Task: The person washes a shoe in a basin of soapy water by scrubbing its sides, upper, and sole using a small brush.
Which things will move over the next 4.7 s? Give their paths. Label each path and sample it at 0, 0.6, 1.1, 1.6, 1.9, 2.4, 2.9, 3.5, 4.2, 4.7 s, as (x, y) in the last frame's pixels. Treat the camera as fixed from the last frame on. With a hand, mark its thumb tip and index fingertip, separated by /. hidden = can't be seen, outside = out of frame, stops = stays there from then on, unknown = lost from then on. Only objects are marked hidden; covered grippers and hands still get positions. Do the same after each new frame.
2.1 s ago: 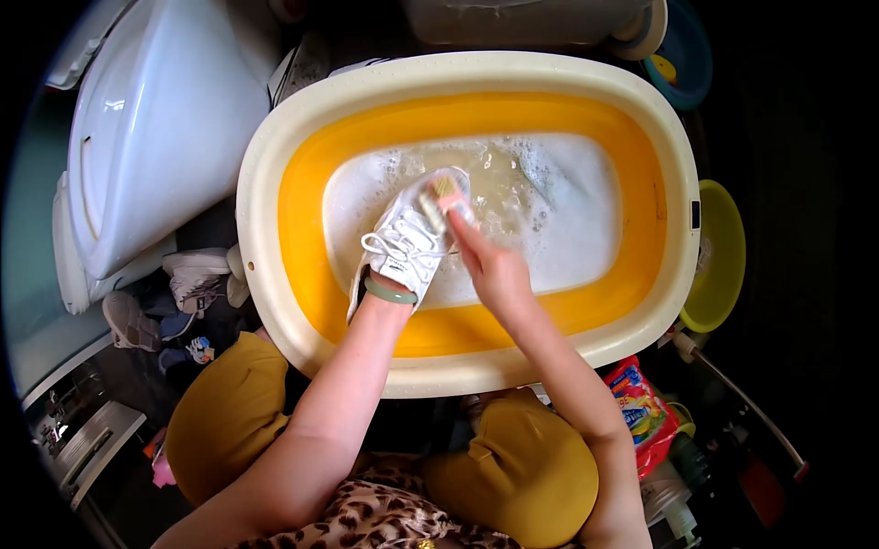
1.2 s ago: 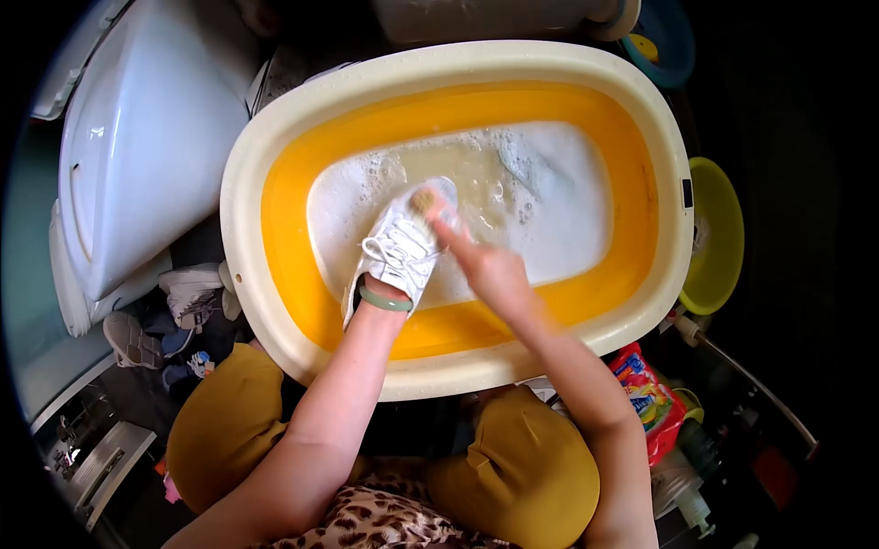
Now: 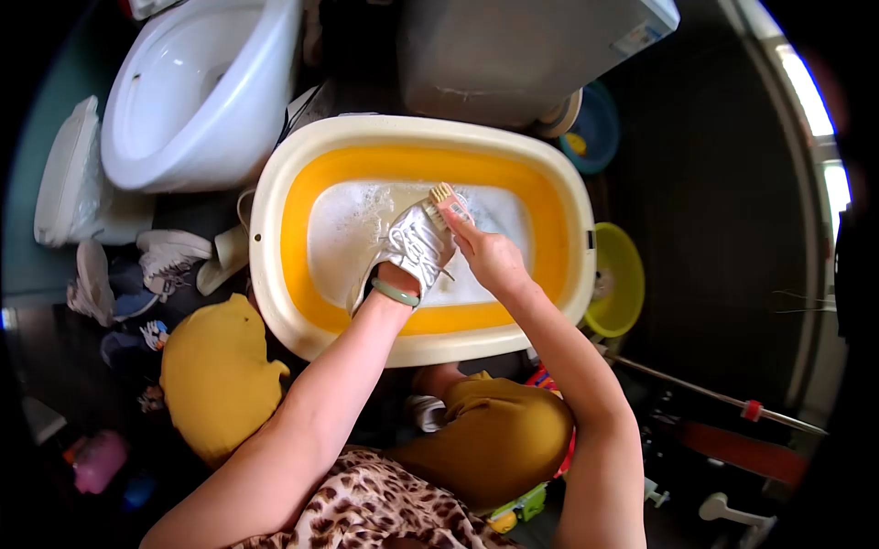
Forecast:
white lace-up sneaker: (415, 244) (388, 231) (393, 229) (397, 251) (382, 255) (387, 253) (386, 246) (391, 249) stops
small pink scrub brush: (450, 206) (449, 215) (422, 235) (425, 209) (406, 235) (417, 210) (405, 246) (427, 209) (421, 206) (418, 198)
left hand: (448, 198)/(450, 192) (414, 174)/(413, 155) (411, 187)/(417, 189) (425, 210)/(425, 206) (403, 214)/(407, 213) (409, 210)/(412, 205) (406, 210)/(410, 205) (411, 207)/(411, 197) (418, 209)/(418, 197) (421, 203)/(425, 188)
right hand: (447, 217)/(437, 191) (439, 241)/(432, 210) (431, 249)/(417, 220) (425, 229)/(417, 203) (415, 249)/(403, 225) (416, 231)/(408, 205) (414, 256)/(407, 227) (427, 233)/(420, 207) (424, 226)/(418, 204) (422, 221)/(417, 198)

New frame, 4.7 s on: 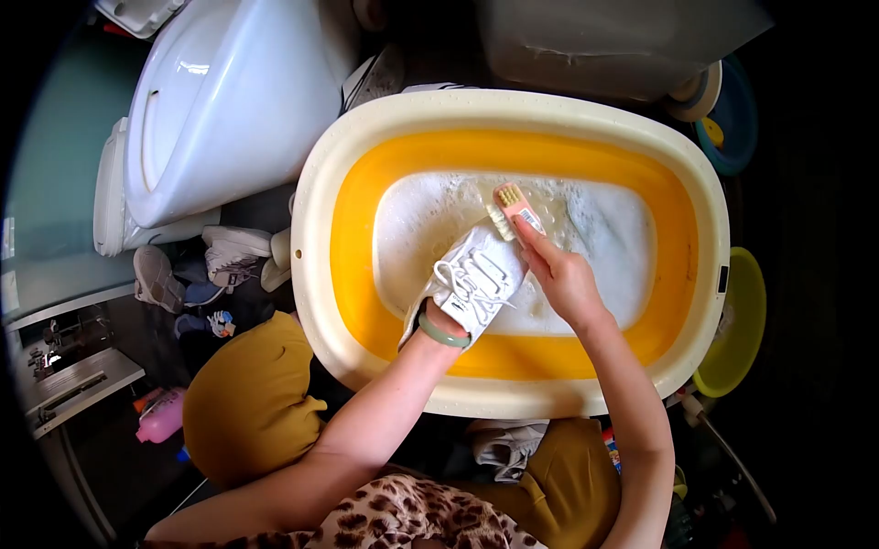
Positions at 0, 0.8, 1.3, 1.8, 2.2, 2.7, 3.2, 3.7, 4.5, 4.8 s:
small pink scrub brush: (515, 210) (518, 218) (516, 216) (526, 253) (527, 245) (530, 265) (529, 261) (519, 236) (520, 241) (533, 267)
left hand: (516, 224)/(523, 201) (516, 232)/(519, 217) (507, 237)/(514, 221) (507, 236)/(513, 222) (515, 241)/(520, 225) (520, 230)/(519, 226) (513, 234)/(519, 226) (515, 242)/(520, 215) (512, 241)/(519, 222) (516, 236)/(519, 226)
right hand: (518, 241)/(513, 210) (524, 249)/(518, 219) (519, 244)/(514, 212) (522, 265)/(518, 236) (523, 264)/(518, 234) (528, 280)/(524, 249) (529, 277)/(525, 248) (524, 258)/(518, 229) (524, 262)/(517, 233) (529, 278)/(524, 249)

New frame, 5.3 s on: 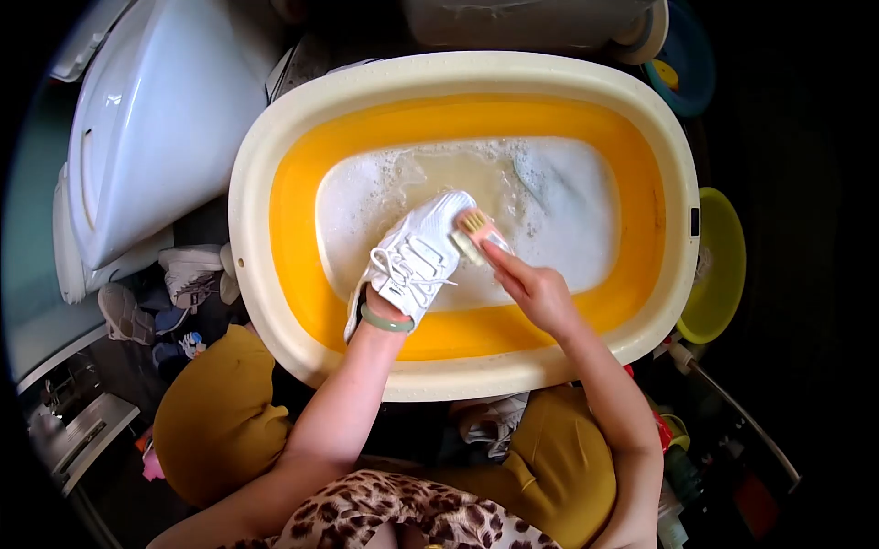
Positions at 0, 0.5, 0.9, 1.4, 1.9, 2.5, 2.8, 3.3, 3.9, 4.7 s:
small pink scrub brush: (479, 235) (513, 194) (430, 259) (469, 206) (430, 245) (432, 242) (454, 216) (439, 228) (421, 238) (480, 201)
left hand: (448, 207)/(453, 187) (438, 200)/(446, 173) (422, 207)/(433, 200) (426, 201)/(440, 184) (401, 204)/(428, 191) (408, 202)/(431, 185) (414, 205)/(437, 188) (405, 213)/(429, 200) (412, 209)/(435, 195) (427, 217)/(438, 189)
right hand: (485, 252)/(474, 224) (512, 209)/(509, 177) (451, 274)/(427, 245) (473, 234)/(454, 198) (446, 262)/(427, 231) (455, 254)/(437, 221) (458, 243)/(443, 209) (452, 254)/(439, 219) (445, 250)/(433, 214) (471, 224)/(467, 193)

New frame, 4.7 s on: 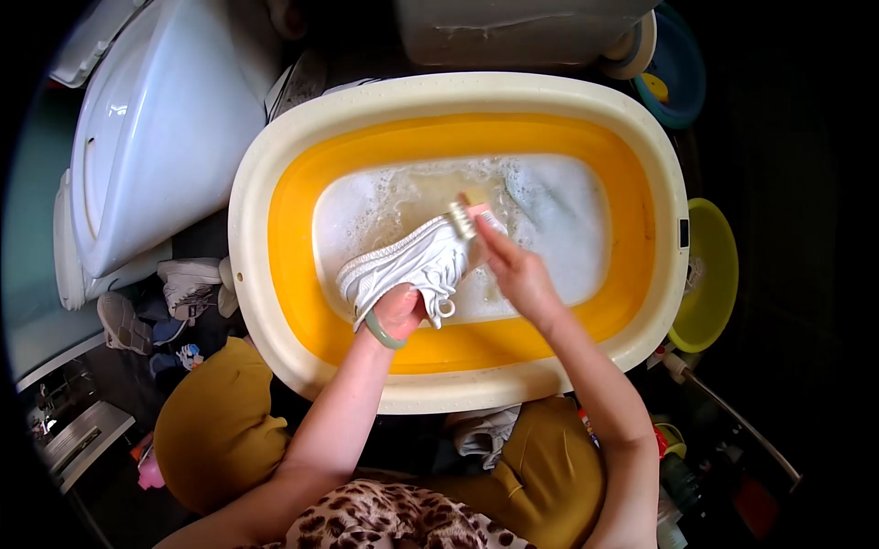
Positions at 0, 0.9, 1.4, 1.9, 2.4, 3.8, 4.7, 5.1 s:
white lace-up sneaker: (415, 264) (423, 254) (426, 259) (421, 250) (419, 245) (411, 251) (415, 259) (404, 255)
small pink scrub brush: (474, 217) (461, 218) (483, 213) (450, 245) (452, 182) (428, 223) (425, 212) (418, 218)
left hand: (423, 233)/(433, 206) (399, 226)/(422, 205) (404, 215)/(429, 199) (416, 202)/(430, 198) (419, 185)/(444, 160) (384, 224)/(385, 218) (386, 230)/(391, 227) (381, 232)/(387, 229)
right hand: (465, 240)/(461, 209) (464, 237)/(457, 208) (478, 236)/(479, 203) (453, 267)/(441, 235) (455, 202)/(446, 172) (410, 242)/(409, 206) (410, 226)/(407, 198) (406, 235)/(402, 205)

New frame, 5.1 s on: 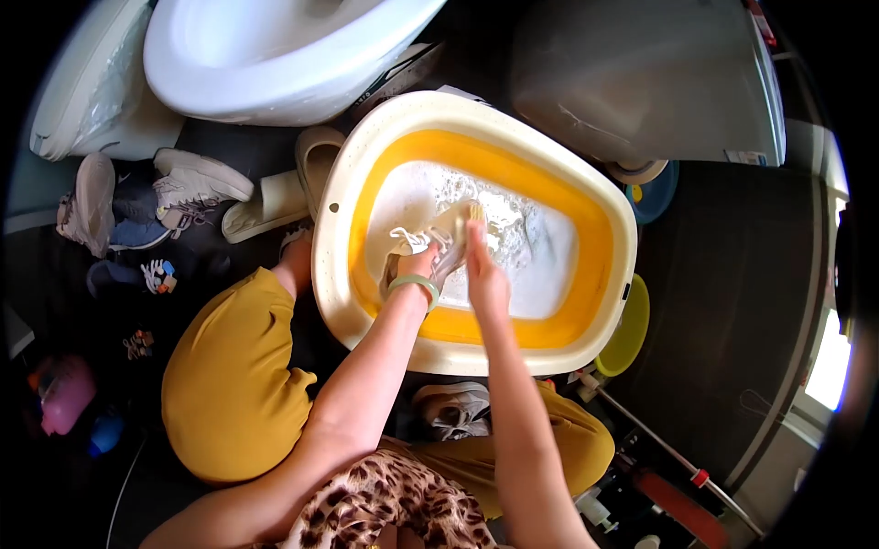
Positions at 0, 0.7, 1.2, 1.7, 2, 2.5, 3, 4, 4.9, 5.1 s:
white lace-up sneaker: (434, 244) (430, 242) (432, 238) (443, 241) (450, 236) (447, 239) (437, 248) stops
right hand: (458, 231)/(463, 206) (448, 239)/(452, 215) (454, 241)/(457, 219) (464, 230)/(466, 210) (462, 235)/(463, 210) (468, 246)/(470, 220) (468, 230)/(470, 210) (459, 235)/(462, 217) (468, 227)/(469, 213) (464, 238)/(466, 220)

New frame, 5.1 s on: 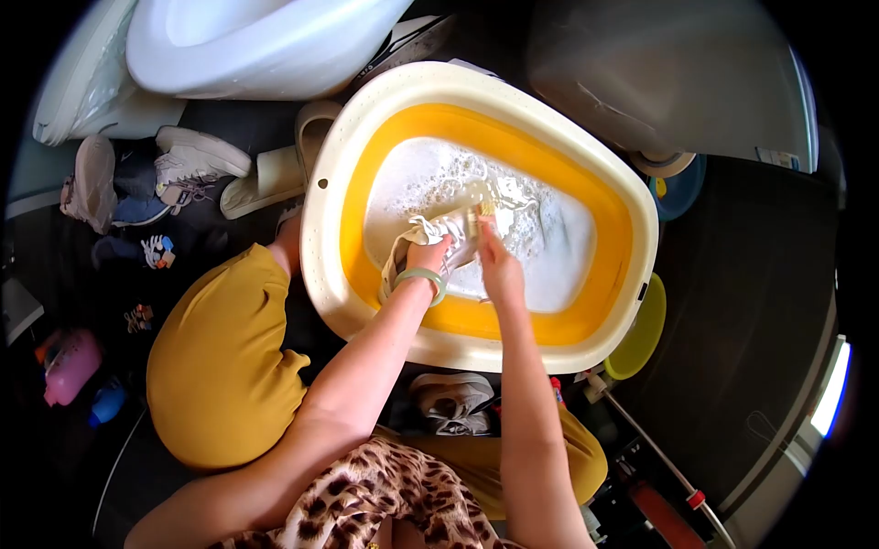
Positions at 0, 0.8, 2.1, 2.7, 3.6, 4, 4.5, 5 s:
small pink scrub brush: (483, 218) (488, 193) (502, 215) (473, 226) (487, 222) (484, 220) (459, 220) (446, 222)
left hand: (439, 211)/(436, 204) (417, 193)/(418, 194) (447, 223)/(442, 212) (444, 215)/(442, 209) (434, 205)/(444, 205) (411, 199)/(440, 193) (417, 203)/(448, 202) (414, 192)/(435, 189)
right hand: (471, 223)/(474, 204) (467, 203)/(473, 187) (483, 218)/(485, 200) (464, 230)/(466, 211) (475, 225)/(478, 210) (459, 226)/(461, 207) (449, 222)/(450, 201) (443, 227)/(444, 201)

